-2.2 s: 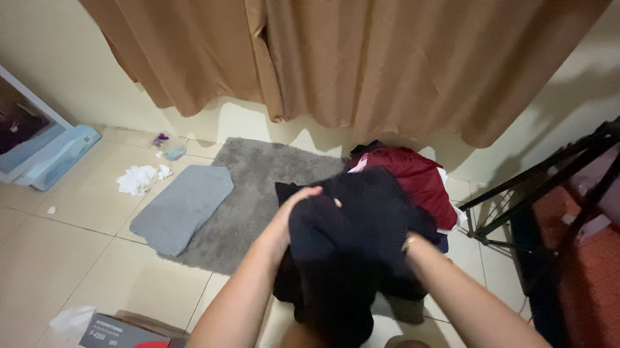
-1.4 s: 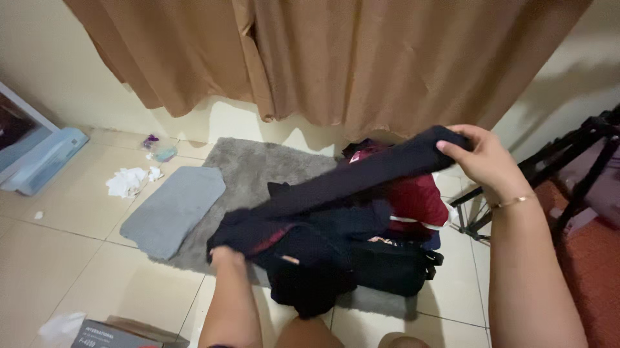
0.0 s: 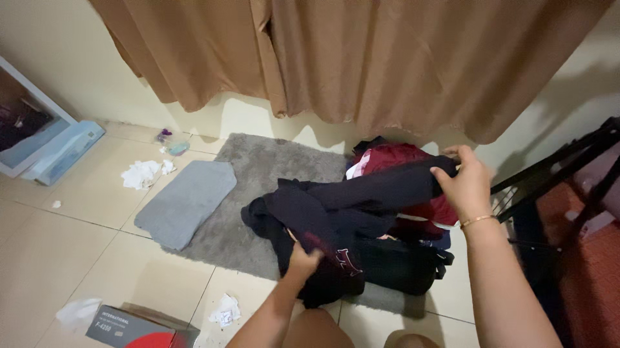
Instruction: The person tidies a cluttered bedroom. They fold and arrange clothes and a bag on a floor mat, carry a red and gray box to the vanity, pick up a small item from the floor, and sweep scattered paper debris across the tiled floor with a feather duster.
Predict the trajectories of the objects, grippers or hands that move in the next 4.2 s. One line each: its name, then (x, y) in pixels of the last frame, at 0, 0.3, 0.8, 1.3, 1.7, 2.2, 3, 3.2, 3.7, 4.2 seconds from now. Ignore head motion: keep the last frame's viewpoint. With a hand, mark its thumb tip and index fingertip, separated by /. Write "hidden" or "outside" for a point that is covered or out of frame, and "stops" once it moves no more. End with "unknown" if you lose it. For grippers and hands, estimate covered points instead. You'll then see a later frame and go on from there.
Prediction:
dark navy hoodie with red letters: (325, 224) (328, 209) (320, 185) (325, 177) (362, 199) (374, 194) (384, 224) (383, 237) (382, 233) (382, 231)
left hand: (320, 245)/(306, 232) (267, 181)/(295, 173) (257, 146)/(289, 126) (233, 138)/(288, 118) (347, 174)/(369, 172) (458, 213)/(454, 218) (376, 208)/(366, 190) (383, 203)/(370, 204) (390, 225)/(388, 200) (381, 221)/(363, 198)
right hand: (436, 170)/(448, 152) (422, 185)/(425, 168) (367, 194)/(365, 186) (388, 155)/(389, 147) (342, 201)/(339, 182) (368, 193)/(362, 180) (382, 180)/(372, 168) (372, 200)/(361, 189) (383, 206)/(370, 193) (394, 189)/(382, 172)

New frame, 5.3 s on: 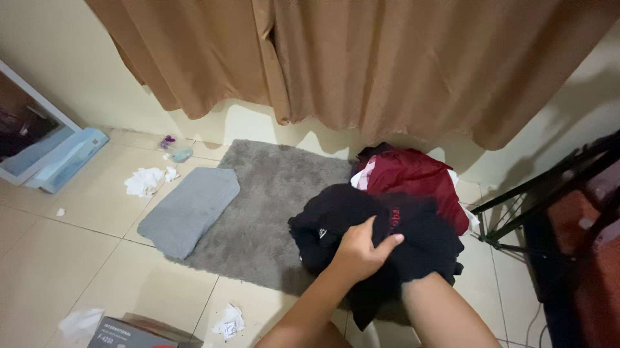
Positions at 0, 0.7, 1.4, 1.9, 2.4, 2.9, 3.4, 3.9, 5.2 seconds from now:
dark navy hoodie with red letters: (383, 232) (394, 243) (391, 243) (390, 241) (353, 223) (355, 222) (361, 226) (327, 223) (335, 246)
left hand: (400, 240)/(383, 225) (415, 262)/(417, 253) (386, 226)/(373, 209) (391, 220)/(386, 222) (283, 171)/(290, 174) (281, 185)/(288, 183) (324, 197)/(312, 190) (237, 207)/(226, 210) (307, 201)/(305, 196)
right hand: (402, 205)/(391, 190) (401, 206)/(391, 190) (400, 204)/(390, 189) (396, 205)/(387, 189) (374, 201)/(366, 186) (387, 208)/(377, 192) (400, 214)/(384, 200) (499, 152)/(490, 141) (347, 227)/(341, 210)

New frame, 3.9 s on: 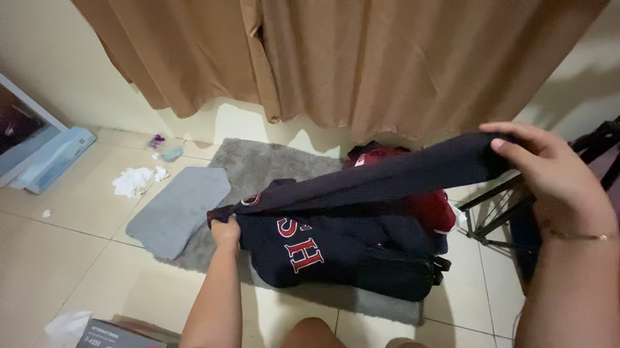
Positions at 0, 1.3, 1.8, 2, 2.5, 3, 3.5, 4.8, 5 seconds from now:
dark navy hoodie with red letters: (325, 227) (333, 250) (321, 254) (306, 229) (299, 208) (330, 237) (314, 200) (314, 192) (326, 185)
left hand: (235, 214)/(224, 217) (303, 206)/(301, 200) (307, 225)/(298, 218) (291, 200)/(275, 188) (306, 170)/(294, 159) (292, 207)/(286, 202) (285, 157)/(286, 151) (260, 168)/(264, 162) (266, 165)/(270, 159)
right hand: (489, 153)/(480, 142) (344, 230)/(338, 214) (359, 205)/(351, 184) (359, 237)/(356, 209) (347, 218)/(354, 189) (410, 152)/(407, 150) (380, 163)/(379, 153) (430, 124)/(430, 121) (454, 87)/(449, 85)

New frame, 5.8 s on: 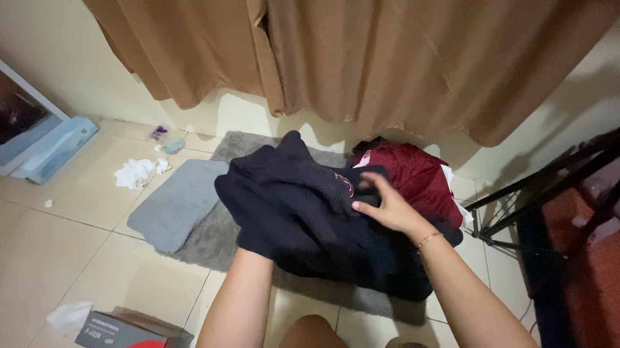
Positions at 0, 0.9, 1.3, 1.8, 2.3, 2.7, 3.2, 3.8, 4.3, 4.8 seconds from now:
dark navy hoodie with red letters: (310, 213) (315, 204) (315, 208) (363, 213) (350, 224) (336, 205) (339, 177) (318, 175) (293, 180) (313, 168)
left hand: (289, 166)/(291, 160) (312, 157)/(316, 150) (310, 176)/(313, 171) (327, 245)/(320, 249) (340, 212)/(337, 190) (299, 161)/(299, 150) (243, 123)/(256, 112) (207, 114)/(211, 95) (206, 123)/(209, 101) (198, 117)/(202, 92)
right hand: (358, 205)/(362, 177) (345, 205)/(354, 174) (343, 203)/(351, 192) (380, 163)/(382, 154) (364, 191)/(358, 181) (368, 212)/(371, 177) (447, 152)/(450, 136) (444, 152)/(440, 138) (368, 220)/(358, 189) (417, 141)/(428, 124)

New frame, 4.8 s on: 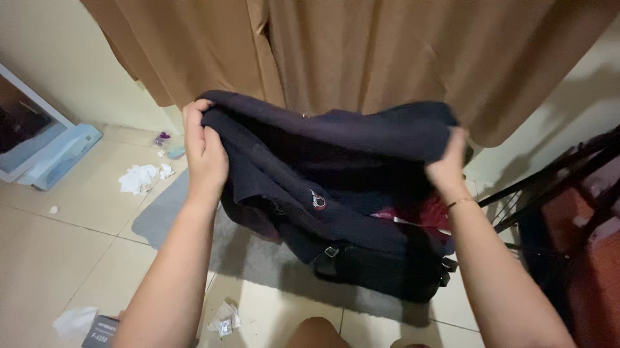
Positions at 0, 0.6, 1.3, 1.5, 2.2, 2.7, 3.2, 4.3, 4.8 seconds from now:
dark navy hoodie with red letters: (320, 179) (331, 209) (314, 199) (322, 194) (307, 194) (345, 222) (340, 205) (337, 76) (330, 83)
left hand: (210, 129)/(214, 104) (229, 151)/(234, 131) (222, 158)/(232, 153) (219, 138)/(228, 136) (212, 131)/(219, 122) (296, 255)/(297, 228) (258, 209)/(253, 193) (252, 1)/outside (232, 21)/outside
right hand: (423, 153)/(433, 137) (396, 246)/(393, 234) (469, 180)/(463, 176) (468, 180)/(463, 178) (451, 194)/(449, 179) (526, 92)/(503, 86) (521, 122)/(504, 116) (599, 79)/(590, 66) (566, 81)/(555, 67)

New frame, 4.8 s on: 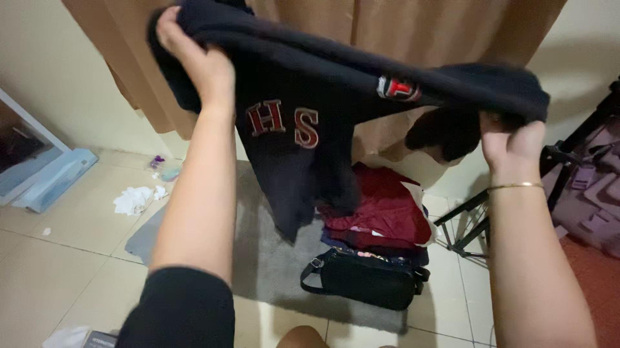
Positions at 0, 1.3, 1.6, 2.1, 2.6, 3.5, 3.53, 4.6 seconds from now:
dark navy hoodie with red letters: (305, 102) (271, 227) (285, 250) (263, 262) (266, 233) (265, 248) (264, 250) (271, 249)
left hand: (210, 44)/(180, 15) (220, 251)/(201, 233) (229, 302)/(216, 286) (248, 317)/(245, 289) (272, 282)/(279, 257) (233, 290)/(197, 278) (232, 286)/(191, 272) (267, 313)/(267, 303)
right hand: (530, 98)/(518, 84) (413, 202)/(411, 190) (397, 204)/(398, 193) (293, 221)/(279, 190) (286, 287)/(284, 257) (299, 304)/(294, 301) (299, 302)/(292, 295) (290, 294)/(306, 270)

